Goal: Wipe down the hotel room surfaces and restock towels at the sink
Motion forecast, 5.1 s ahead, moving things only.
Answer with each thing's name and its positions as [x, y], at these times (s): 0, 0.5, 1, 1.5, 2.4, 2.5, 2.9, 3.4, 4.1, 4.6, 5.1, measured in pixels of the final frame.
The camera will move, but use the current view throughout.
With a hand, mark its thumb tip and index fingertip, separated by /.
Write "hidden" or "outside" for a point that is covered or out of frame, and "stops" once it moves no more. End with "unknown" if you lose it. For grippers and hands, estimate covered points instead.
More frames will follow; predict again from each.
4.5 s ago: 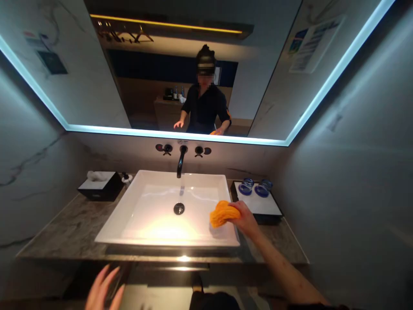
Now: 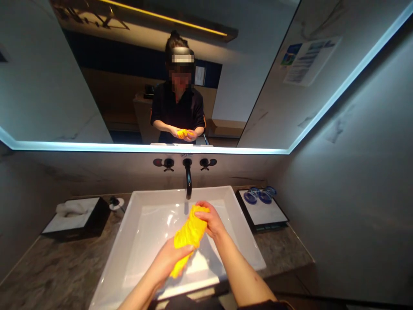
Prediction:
orange cleaning cloth: [190, 235] [175, 242] [161, 221] [165, 224] [168, 213] [161, 216] [167, 196] [160, 207] [160, 218] [153, 211] [141, 209]
left hand: [194, 244]/[197, 246] [170, 225]/[186, 234] [146, 219]/[143, 212] [152, 247]/[167, 213] [174, 199]/[182, 196] [162, 190]/[169, 180] [156, 196]/[161, 190] [152, 192]/[174, 206] [165, 206]/[167, 198] [151, 192]/[153, 197] [147, 195]/[150, 189]
right hand: [199, 218]/[198, 207] [170, 256]/[170, 249] [166, 226]/[173, 208] [173, 237]/[167, 238] [163, 273]/[171, 267] [144, 252]/[148, 250] [177, 187]/[175, 181] [168, 236]/[171, 236] [163, 254]/[168, 246] [149, 234]/[144, 237] [135, 239]/[130, 242]

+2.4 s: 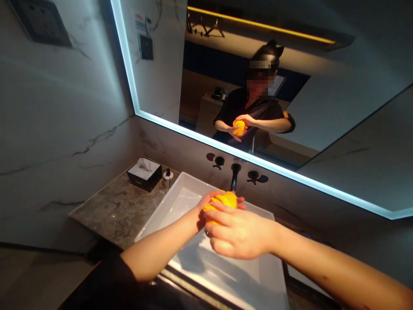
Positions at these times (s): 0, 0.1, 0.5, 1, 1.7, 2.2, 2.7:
orange cleaning cloth: [223, 202] [224, 202] [227, 188] [215, 194] [210, 203] [207, 194] [203, 187]
left hand: [228, 193]/[235, 194] [225, 180]/[232, 174] [221, 183]/[228, 180] [211, 178]/[223, 199] [215, 195]/[216, 189] [208, 177]/[208, 182] [208, 178]/[210, 175]
right hand: [213, 249]/[219, 250] [214, 223]/[219, 224] [239, 184]/[233, 178] [218, 222]/[217, 223] [209, 234]/[213, 230] [201, 211]/[197, 211] [197, 208]/[193, 208]

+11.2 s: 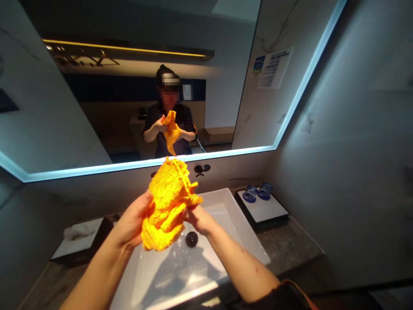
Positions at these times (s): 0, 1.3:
orange cleaning cloth: [168, 204] [173, 243]
left hand: [157, 194]/[167, 188] [130, 206]/[135, 207]

